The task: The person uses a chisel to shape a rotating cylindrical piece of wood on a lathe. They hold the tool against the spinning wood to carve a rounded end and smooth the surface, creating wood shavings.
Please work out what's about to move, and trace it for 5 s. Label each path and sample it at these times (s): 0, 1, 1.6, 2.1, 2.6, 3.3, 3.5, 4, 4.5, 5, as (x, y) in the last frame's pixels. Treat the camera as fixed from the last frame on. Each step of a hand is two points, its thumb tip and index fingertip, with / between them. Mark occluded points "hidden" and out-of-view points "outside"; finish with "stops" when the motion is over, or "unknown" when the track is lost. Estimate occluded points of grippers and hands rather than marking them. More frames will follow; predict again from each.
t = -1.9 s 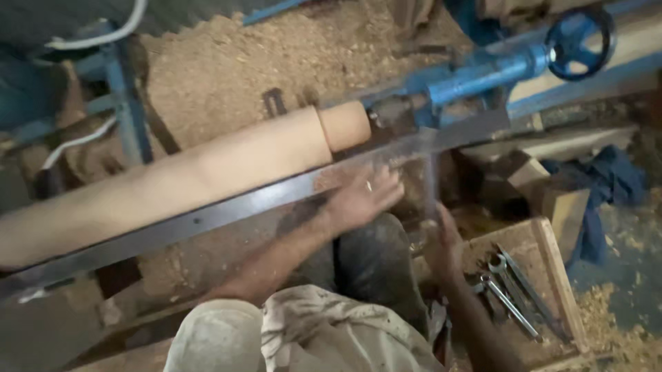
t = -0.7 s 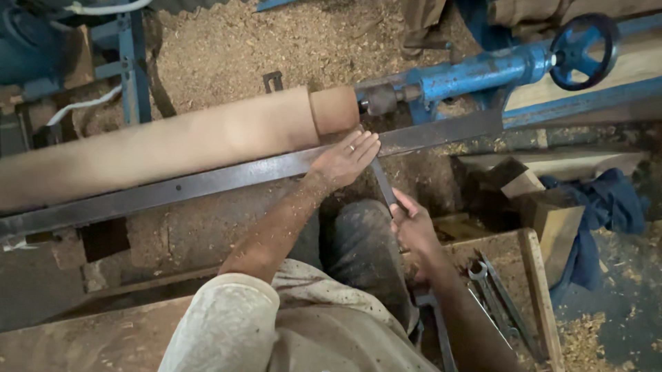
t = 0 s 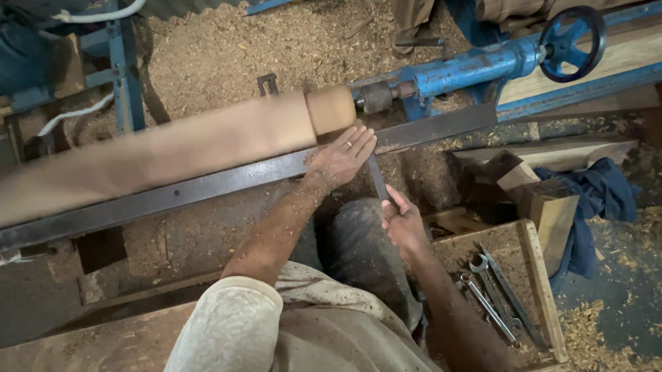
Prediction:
flat steel chisel: (379, 183) (381, 183) (388, 179) (381, 181) (376, 182) (382, 197) (338, 208) (366, 214) (359, 193) (358, 192)
left hand: (359, 158)/(371, 136) (367, 160)/(371, 131) (363, 158)/(372, 137) (359, 156)/(370, 135) (365, 161)/(370, 134) (359, 216)/(377, 190) (352, 224)/(352, 196) (347, 191)/(352, 177) (338, 172)/(352, 157) (335, 171)/(351, 154)
right hand: (383, 203)/(384, 187) (384, 197)/(385, 180) (401, 202)/(397, 185) (386, 204)/(384, 188) (380, 200)/(381, 184) (380, 223)/(382, 203) (368, 226)/(360, 201) (368, 229)/(361, 225) (365, 223)/(368, 201) (366, 222)/(367, 200)

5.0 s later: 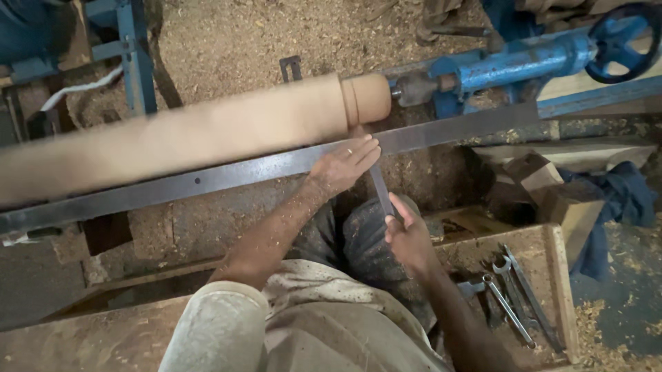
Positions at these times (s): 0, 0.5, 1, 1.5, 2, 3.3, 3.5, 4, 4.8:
right hand: (387, 220)/(388, 197) (388, 213)/(389, 190) (386, 214)/(387, 193) (370, 218)/(375, 196) (383, 212)/(383, 189) (394, 207)/(395, 182) (390, 205)/(390, 180) (378, 205)/(383, 184) (395, 205)/(393, 180)

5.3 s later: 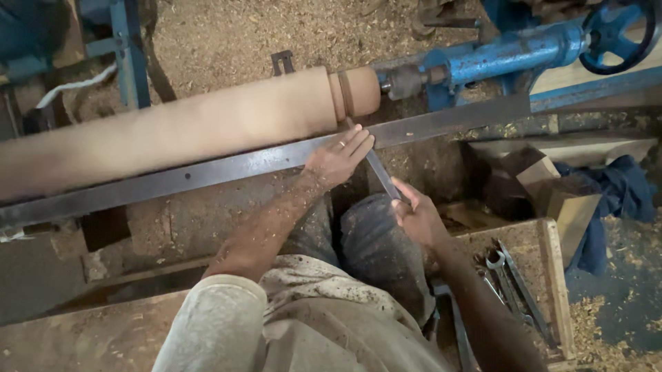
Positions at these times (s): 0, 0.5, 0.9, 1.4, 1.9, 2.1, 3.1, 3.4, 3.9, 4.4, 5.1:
flat steel chisel: (383, 176) (379, 180) (369, 185) (361, 185) (360, 188) (366, 188) (361, 187) (361, 187) (362, 186) (367, 185) (374, 179)
right hand: (395, 204)/(392, 180) (384, 203)/(383, 180) (368, 209)/(375, 188) (354, 214)/(367, 194) (354, 213)/(365, 193) (361, 211)/(369, 190) (353, 214)/(366, 195) (353, 212)/(365, 192) (356, 212)/(366, 191) (365, 210)/(373, 187) (376, 204)/(381, 181)

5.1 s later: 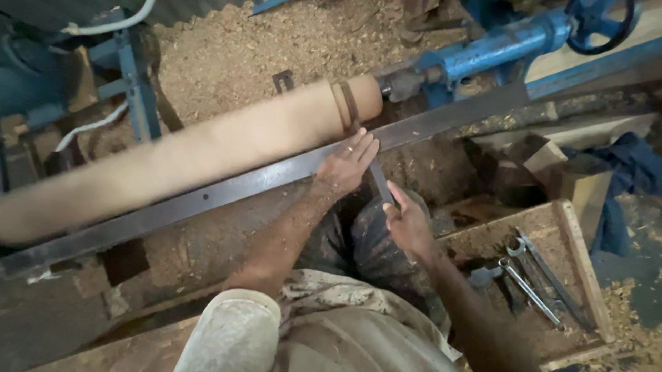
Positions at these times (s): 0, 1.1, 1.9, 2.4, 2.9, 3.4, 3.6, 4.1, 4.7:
flat steel chisel: (381, 183) (391, 175) (389, 182) (381, 187) (393, 181) (439, 178) (397, 178) (381, 187) (380, 184)
left hand: (359, 164)/(374, 139) (364, 163)/(376, 143) (365, 165)/(374, 143) (366, 163)/(374, 145) (365, 168)/(376, 147) (450, 190)/(445, 185) (405, 206)/(402, 213) (364, 168)/(376, 150) (361, 162)/(372, 142)
right hand: (386, 208)/(388, 184) (409, 204)/(403, 181) (403, 205)/(399, 183) (383, 212)/(386, 189) (408, 195)/(404, 173) (438, 220)/(445, 200) (405, 227)/(399, 224) (388, 213)/(387, 194) (385, 203)/(383, 183)

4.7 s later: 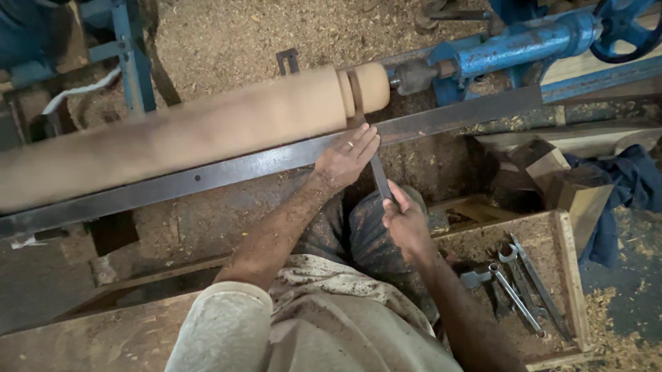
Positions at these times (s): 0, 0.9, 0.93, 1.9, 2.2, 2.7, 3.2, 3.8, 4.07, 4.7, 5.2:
flat steel chisel: (381, 181) (382, 177) (382, 178) (385, 173) (387, 174) (385, 174) (379, 168) (381, 170) (378, 172) (380, 176) (408, 180)
left hand: (363, 156)/(376, 137) (364, 156)/(375, 136) (367, 160)/(378, 141) (396, 192)/(395, 186) (399, 191)/(396, 184) (395, 194)/(394, 185) (399, 187)/(395, 183) (396, 188)/(393, 185) (391, 188)/(388, 183) (394, 187)/(390, 181) (382, 220)/(399, 199)
right hand: (384, 201)/(384, 180) (386, 199)/(385, 180) (386, 199)/(384, 180) (388, 195)/(389, 184) (387, 195)/(384, 199) (387, 200)/(385, 191) (386, 193)/(385, 192) (385, 198)/(381, 196) (384, 200)/(382, 193) (383, 198)/(383, 188) (412, 216)/(409, 193)

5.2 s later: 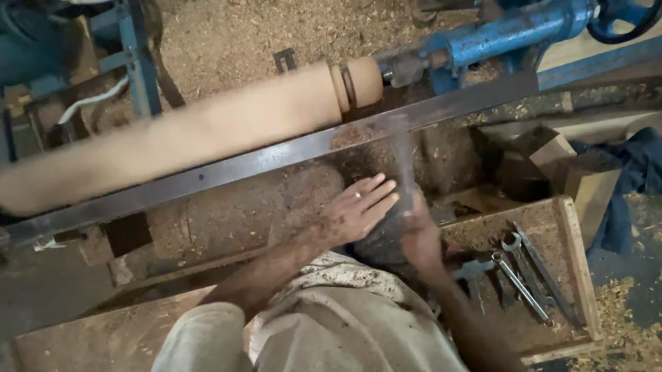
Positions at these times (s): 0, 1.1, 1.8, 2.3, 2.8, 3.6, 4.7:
flat steel chisel: (405, 176) (383, 182) (384, 184) (383, 181) (382, 180) (373, 182) (384, 183)
left hand: (379, 217)/(395, 194) (364, 164)/(374, 145) stops
right hand: (410, 211)/(408, 189) (390, 211)/(390, 186) (391, 210)/(390, 184) (389, 207)/(390, 182) (388, 205)/(387, 179) (372, 210)/(380, 186) (388, 211)/(391, 186)

